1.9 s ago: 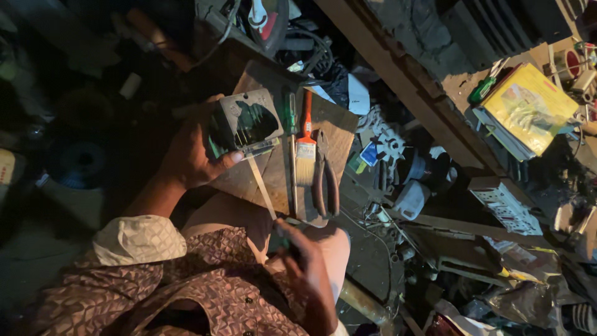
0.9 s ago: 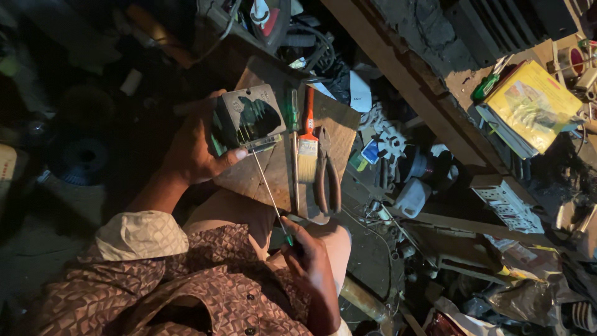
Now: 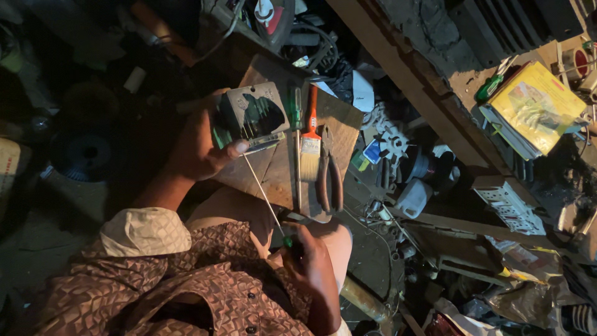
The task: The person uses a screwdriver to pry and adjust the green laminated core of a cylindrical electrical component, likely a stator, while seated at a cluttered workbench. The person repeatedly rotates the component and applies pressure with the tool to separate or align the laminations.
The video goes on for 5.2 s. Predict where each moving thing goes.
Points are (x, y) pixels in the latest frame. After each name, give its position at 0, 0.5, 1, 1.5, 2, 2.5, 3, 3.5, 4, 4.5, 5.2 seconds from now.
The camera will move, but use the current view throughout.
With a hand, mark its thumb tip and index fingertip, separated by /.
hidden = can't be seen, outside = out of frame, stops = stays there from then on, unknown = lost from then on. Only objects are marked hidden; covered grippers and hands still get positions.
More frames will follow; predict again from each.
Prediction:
green finned motor stator housing: (252, 117) (260, 131) (262, 135) (280, 167) (281, 170) (273, 158) (273, 165) (276, 142) (283, 142) (296, 142) (294, 139)
long green-handled screwdriver: (272, 212) (286, 226) (341, 239) (353, 254) (380, 265) (397, 266) (371, 247) (354, 235) (344, 225) (324, 250) (293, 244)
left hand: (245, 148)/(232, 93) (253, 163)/(237, 108) (259, 160)/(236, 116) (276, 202)/(268, 154) (278, 218)/(283, 170) (270, 211)/(256, 140) (251, 123)/(248, 139) (280, 135)/(261, 134) (286, 140)/(268, 138) (296, 137)/(274, 138) (297, 166)/(285, 160)
right hand: (301, 234)/(286, 229) (307, 262)/(305, 245) (373, 259)/(397, 242) (383, 271)/(398, 262) (425, 292)/(433, 282) (483, 330)/(486, 301) (428, 293)/(430, 277) (398, 276)/(412, 267) (379, 258)/(392, 251) (338, 273)/(353, 280) (304, 278)/(303, 268)

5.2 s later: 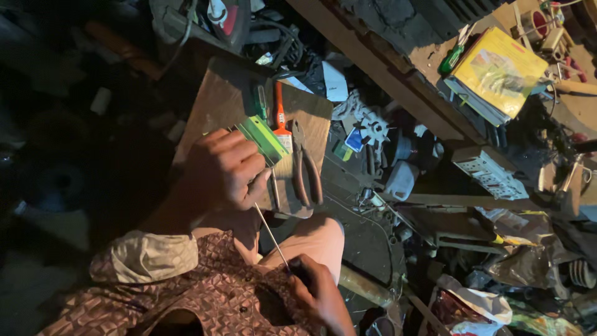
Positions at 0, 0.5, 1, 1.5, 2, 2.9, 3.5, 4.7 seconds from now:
green finned motor stator housing: (254, 147) (246, 147) (243, 158) (245, 152) (247, 153) (248, 150) (247, 150) (251, 143)
long green-handled screwdriver: (278, 248) (273, 244) (273, 241) (278, 242) (273, 241) (269, 240) (280, 237) (278, 235)
left hand: (262, 173)/(248, 168) (257, 174)/(242, 173) (251, 182)/(236, 179) (256, 178)/(238, 177) (254, 173)/(238, 174) (255, 172)/(241, 171) (253, 166)/(236, 169) (256, 163)/(240, 166)
right hand: (293, 280)/(291, 271) (280, 266)/(270, 263) (276, 260)/(276, 246) (283, 261)/(276, 259) (274, 257)/(272, 255) (273, 257)/(268, 259) (284, 260)/(285, 248) (282, 256)/(282, 253)

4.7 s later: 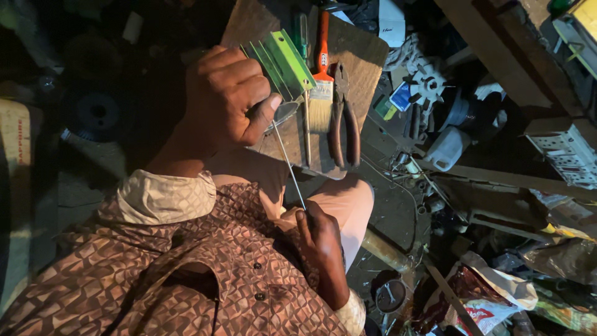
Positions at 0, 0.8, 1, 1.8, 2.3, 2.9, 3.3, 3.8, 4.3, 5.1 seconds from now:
green finned motor stator housing: (271, 73) (269, 78) (269, 75) (262, 72) (260, 69) (257, 73) (249, 75) (252, 77) (252, 67) (256, 57)
long green-handled screwdriver: (298, 189) (295, 184) (298, 187) (290, 183) (285, 181) (282, 190) (283, 186) (286, 191) (298, 187) (288, 178)
left hand: (276, 100)/(256, 102) (274, 98)/(251, 101) (273, 98)/(251, 99) (269, 96)/(250, 96) (265, 98)/(244, 97) (263, 101)/(243, 97) (255, 99)/(236, 99) (257, 104)/(238, 99) (253, 82)/(228, 85) (258, 80)/(234, 82)
right hand: (299, 212)/(300, 208) (295, 207)/(299, 200) (299, 209)/(303, 197) (292, 211)/(297, 201) (282, 204)/(288, 202) (286, 215)/(272, 221) (278, 211)/(281, 207) (283, 213)/(281, 211) (290, 211)/(296, 200) (293, 208)/(293, 188)

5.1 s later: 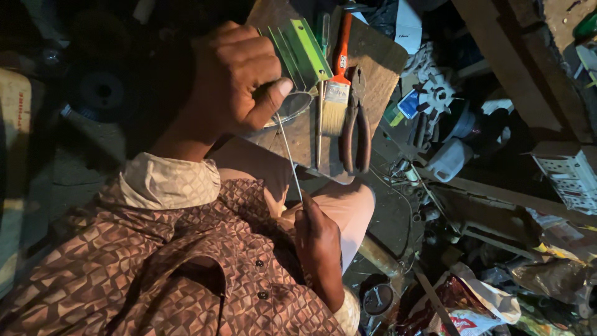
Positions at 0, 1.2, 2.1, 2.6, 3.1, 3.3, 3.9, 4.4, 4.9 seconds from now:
green finned motor stator housing: (285, 65) (294, 74) (312, 98) (301, 96) (275, 91) (273, 90) (276, 83) (276, 71) (283, 47)
long green-handled screwdriver: (298, 183) (302, 199) (311, 199) (308, 208) (303, 207) (302, 207) (298, 201) (289, 205) (304, 194)
left hand: (285, 89)/(261, 88) (293, 103)/(272, 100) (311, 133)/(283, 120) (305, 134)/(282, 121) (283, 134)/(270, 119) (281, 131)/(265, 117) (281, 122)/(262, 113) (285, 113)/(267, 102) (295, 92)/(273, 86)
right hand: (300, 214)/(302, 193) (300, 225)/(309, 204) (319, 241)/(321, 213) (310, 267)/(319, 220) (318, 270)/(316, 223) (320, 270)/(314, 221) (307, 256)/(310, 214) (298, 227)/(294, 210) (309, 219)/(303, 211)

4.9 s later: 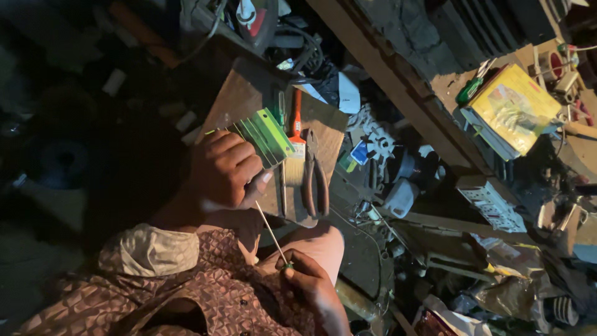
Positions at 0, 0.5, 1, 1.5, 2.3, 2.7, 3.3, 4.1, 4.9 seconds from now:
green finned motor stator housing: (257, 144) (257, 142) (254, 140) (251, 152) (272, 178) (277, 186) (268, 178) (275, 176) (272, 171)
long green-handled screwdriver: (279, 248) (272, 248) (269, 252) (268, 256) (270, 259) (266, 261) (276, 258) (299, 244) (294, 252)
left hand: (268, 173)/(251, 171) (268, 170)/(251, 168) (265, 170)/(250, 168) (264, 179)/(246, 178) (272, 206)/(256, 191) (262, 211)/(254, 187) (260, 201)/(246, 183) (268, 197)/(252, 183) (264, 191)/(249, 180)
right hand: (285, 271)/(279, 264) (272, 266)/(269, 253) (272, 271)/(267, 273) (262, 270)/(259, 267) (274, 291)/(274, 264) (271, 291)/(270, 264) (287, 302)/(289, 272) (357, 295)/(329, 295) (346, 324)/(314, 308)

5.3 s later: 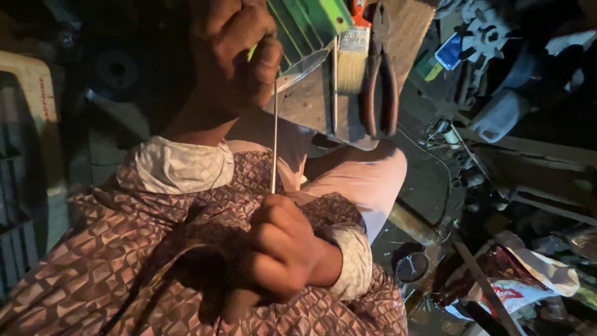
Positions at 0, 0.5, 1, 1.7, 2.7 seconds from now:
green finned motor stator housing: (295, 30) (288, 54) (290, 56) (290, 58) (297, 51)
long green-handled screwdriver: (274, 179) (286, 184) (271, 183) (314, 200) (314, 184)
left hand: (277, 46)/(263, 42) (271, 54)/(263, 51) (266, 46)/(264, 51) (264, 52)/(263, 54) (271, 50)/(261, 50)
right hand: (234, 312)/(254, 252) (264, 304)/(269, 262) (240, 267)/(251, 249) (332, 321)/(318, 280) (355, 308)/(327, 261)

